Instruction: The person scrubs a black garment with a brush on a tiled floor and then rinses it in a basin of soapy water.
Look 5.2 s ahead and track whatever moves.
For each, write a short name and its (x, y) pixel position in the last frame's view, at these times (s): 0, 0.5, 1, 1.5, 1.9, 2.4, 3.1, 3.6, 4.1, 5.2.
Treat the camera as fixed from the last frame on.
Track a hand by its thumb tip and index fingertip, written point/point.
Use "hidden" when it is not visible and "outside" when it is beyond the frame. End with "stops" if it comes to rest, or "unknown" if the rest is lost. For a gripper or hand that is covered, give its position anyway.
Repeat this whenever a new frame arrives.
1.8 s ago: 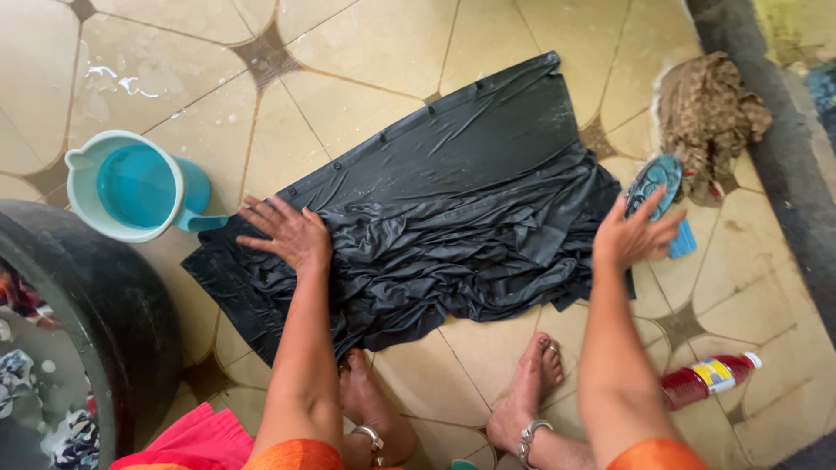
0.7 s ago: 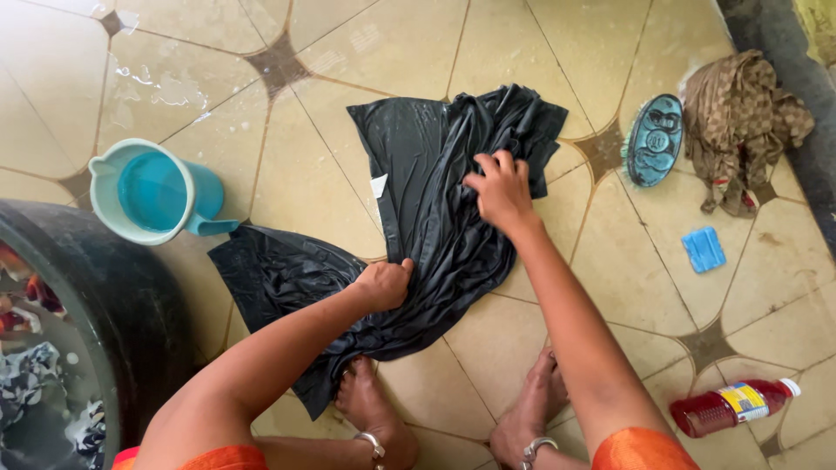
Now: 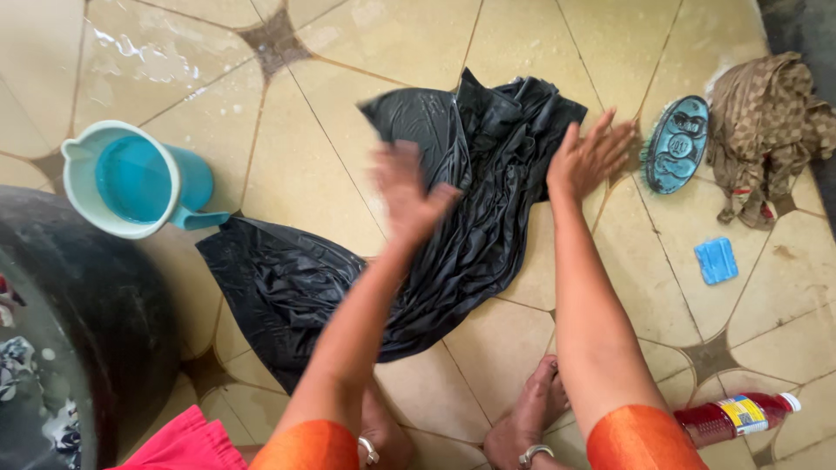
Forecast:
black garment: (438, 248) (410, 278) (402, 274) (403, 274) (451, 249) (431, 289) (418, 330) (426, 335) (413, 351) (385, 306)
left hand: (455, 189)/(416, 144) (503, 255)/(514, 209) (502, 249)/(510, 206) (499, 245)/(506, 201) (511, 141)/(480, 102) (438, 99)/(476, 93) (441, 124)/(462, 104) (452, 122)/(475, 127) (427, 229)/(489, 162) (276, 225)/(278, 162)
right hand: (569, 124)/(611, 107) (485, 149)/(487, 129) (458, 165)/(452, 145) (471, 147)/(465, 127) (567, 123)/(593, 96) (469, 118)/(482, 76) (469, 127)/(488, 92) (485, 125)/(480, 122) (430, 271)/(421, 185) (377, 179)/(376, 164)

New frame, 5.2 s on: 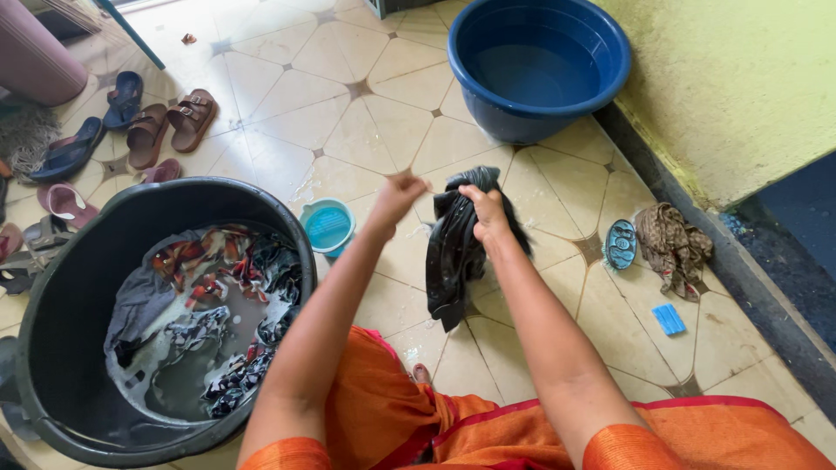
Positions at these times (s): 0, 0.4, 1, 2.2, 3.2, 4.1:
black garment: (460, 242) (436, 236) (367, 196) (212, 310) (233, 330) (222, 331)
left hand: (428, 185)/(420, 181) (448, 227)/(436, 192) (362, 178)/(346, 158) (233, 349)/(228, 330) (258, 334)/(261, 329) (250, 319)/(248, 315)
right hand: (464, 188)/(462, 187) (461, 175)/(446, 172) (363, 162)/(358, 157) (276, 289)/(253, 266) (261, 305)/(264, 287) (261, 311)/(252, 292)

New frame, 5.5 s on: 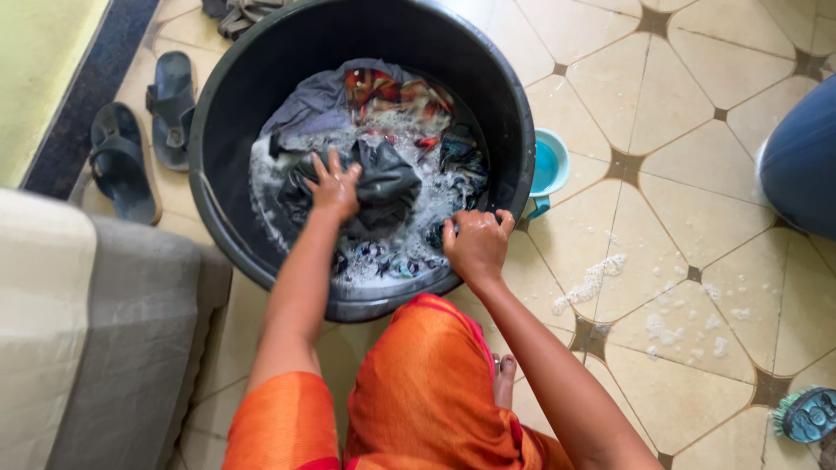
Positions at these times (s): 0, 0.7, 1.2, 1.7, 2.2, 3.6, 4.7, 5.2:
black garment: (366, 189) (356, 189) (366, 188) (364, 198) (352, 188) (326, 131) (416, 127) (720, 325)
left hand: (352, 192)/(357, 166) (403, 199)/(409, 176) (406, 186)/(402, 177) (418, 221)/(413, 204) (410, 198)/(410, 188) (270, 19)/(213, 3) (398, 12)/outside unknown
right hand: (448, 222)/(455, 224) (449, 224)/(457, 226) (448, 224)/(458, 226) (442, 229)/(452, 228) (444, 226)/(454, 229) (610, 420)/(628, 407) (596, 407)/(606, 401) (587, 394)/(596, 391)

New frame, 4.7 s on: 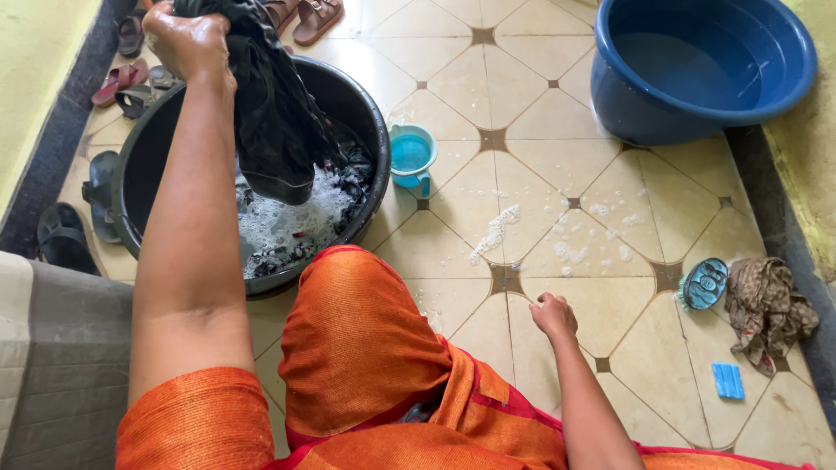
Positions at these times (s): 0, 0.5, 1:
black garment: (272, 104) (535, 167) (832, 237)
right hand: (530, 305)/(540, 299) (522, 299)/(531, 295) (522, 287)/(526, 289)

